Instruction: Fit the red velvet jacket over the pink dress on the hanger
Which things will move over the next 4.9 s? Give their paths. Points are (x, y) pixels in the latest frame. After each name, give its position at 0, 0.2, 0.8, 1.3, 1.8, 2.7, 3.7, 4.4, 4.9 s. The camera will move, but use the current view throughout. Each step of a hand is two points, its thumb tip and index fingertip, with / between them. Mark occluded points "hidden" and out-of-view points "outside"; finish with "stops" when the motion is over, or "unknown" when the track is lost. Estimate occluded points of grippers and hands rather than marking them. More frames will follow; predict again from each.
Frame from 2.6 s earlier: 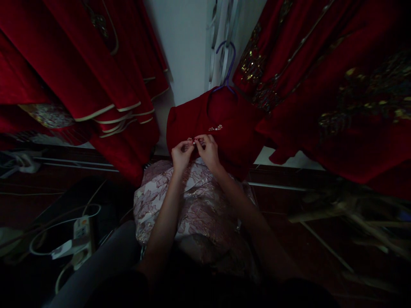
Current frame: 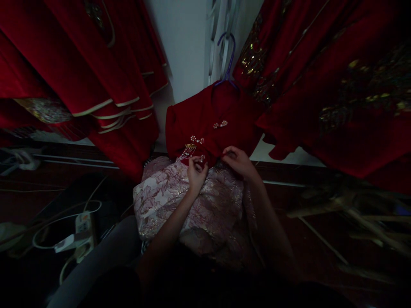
left hand: (207, 163)/(199, 159) (206, 163)/(199, 159) (204, 163)/(203, 161) (205, 163)/(203, 160) (205, 164)/(204, 162) (206, 170)/(205, 163) (206, 165)/(205, 161) (208, 165)/(204, 163) (208, 158)/(208, 162)
right hand: (224, 156)/(224, 154) (215, 163)/(214, 158) (209, 160)/(206, 157) (208, 160)/(206, 157) (209, 161)/(207, 157) (207, 162)/(209, 159) (216, 160)/(215, 157) (211, 162)/(210, 159) (213, 165)/(214, 160)

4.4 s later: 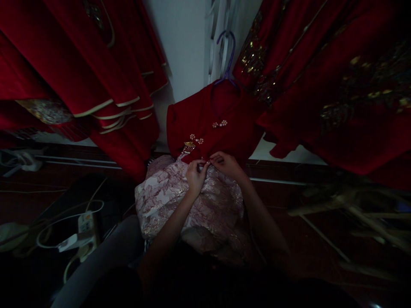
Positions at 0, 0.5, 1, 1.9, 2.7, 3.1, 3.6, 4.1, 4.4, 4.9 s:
red velvet jacket: (215, 126) (215, 125) (215, 126) (218, 128) (216, 130) (218, 108) (220, 121) (174, 152) stops
pink brocade dress: (194, 205) (194, 205) (194, 205) (194, 205) (194, 205) (194, 205) (194, 205) (204, 187) stops
left hand: (209, 164)/(205, 162) (209, 157)/(209, 161) (200, 140)/(200, 140) (225, 126)/(223, 123) (208, 116)/(213, 105) (174, 107)/(171, 96) (167, 112)/(160, 116) (183, 130)/(177, 113) (190, 103)/(189, 106) (173, 120)/(169, 128)
right hand: (212, 161)/(211, 158) (214, 164)/(215, 159) (222, 166)/(222, 161) (237, 175)/(236, 169) (214, 109)/(227, 104) (253, 107)/(250, 112) (261, 117)/(260, 119) (264, 110)/(261, 108) (262, 110)/(260, 110) (277, 120)/(276, 121)

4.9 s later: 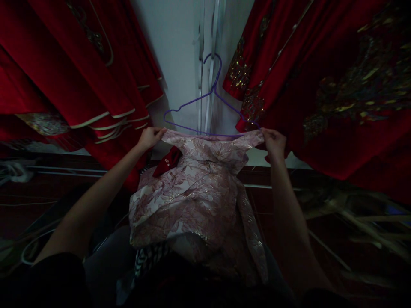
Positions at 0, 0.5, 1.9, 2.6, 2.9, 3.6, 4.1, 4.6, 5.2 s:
left hand: (166, 130)/(163, 137) (211, 144)/(209, 144) (202, 150)/(204, 150) (216, 148)/(215, 150) (195, 129)/(195, 133) (163, 126)/(164, 129) (161, 127)/(163, 133) (165, 119)/(168, 122) unknown
right hand: (264, 129)/(263, 130) (242, 147)/(240, 149) (282, 133)/(278, 134) (253, 114)/(252, 114) (252, 112)/(250, 110) (256, 110)/(253, 110) (257, 109)/(254, 109) (254, 111)/(252, 110) (253, 111)/(252, 113)

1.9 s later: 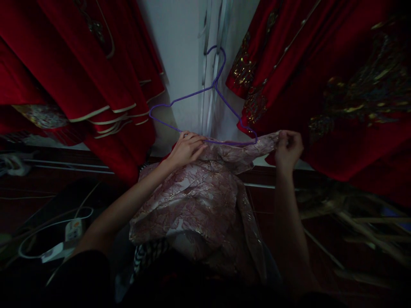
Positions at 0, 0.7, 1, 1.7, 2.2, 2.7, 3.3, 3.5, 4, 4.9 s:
red velvet jacket: (167, 156) (167, 156) (167, 156) (167, 156) (167, 156) (167, 156) (167, 156) (175, 157) (168, 152) (176, 130)
purple plastic hanger: (214, 86) (218, 87) (221, 85) (223, 85) (224, 84) (223, 85) (224, 85) (223, 84) (224, 84) (220, 84)
left hand: (205, 148)/(206, 148) (219, 146)/(218, 148) (197, 126)/(198, 130) (165, 122)/(166, 126) (163, 123)/(164, 129) (168, 115)/(170, 118) unknown
right hand: (286, 133)/(281, 133) (258, 112)/(256, 112) (257, 110)/(255, 108) (261, 108)/(257, 108) (262, 107)/(258, 107) (259, 109)/(256, 109) (258, 109)/(256, 111) (257, 109)/(255, 111) (257, 109)/(255, 111) (256, 113)/(253, 112)

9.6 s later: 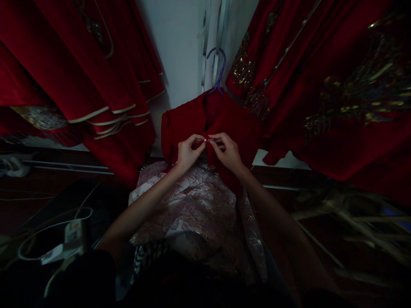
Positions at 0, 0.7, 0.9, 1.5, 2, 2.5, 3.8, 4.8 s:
left hand: (205, 143)/(205, 140) (209, 143)/(208, 141) (208, 143)/(208, 141) (208, 143)/(207, 144) (208, 145)/(215, 140) (192, 153)/(185, 149) (185, 144)/(187, 143) (191, 153)/(192, 145)
right hand: (212, 142)/(209, 139) (214, 141)/(210, 131) (213, 141)/(210, 132) (212, 142)/(210, 134) (212, 147)/(214, 131) (232, 163)/(238, 151) (193, 144)/(191, 140) (190, 145)/(194, 143)

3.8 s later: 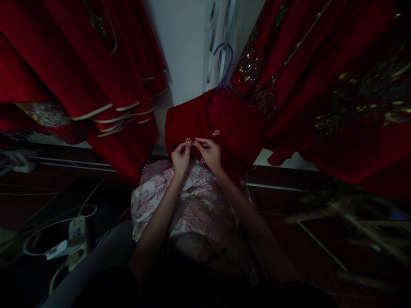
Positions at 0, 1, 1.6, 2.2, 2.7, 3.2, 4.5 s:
left hand: (189, 143)/(191, 142) (195, 152)/(196, 144) (196, 163)/(191, 153) (181, 163)/(184, 153) (210, 176)/(210, 167) (204, 170)/(201, 169) (199, 169)/(199, 165)
right hand: (197, 143)/(196, 139) (195, 144)/(198, 142) (202, 166)/(205, 159) (218, 168)/(218, 165) (230, 159)/(235, 156) (206, 170)/(208, 165) (202, 167)/(202, 162)

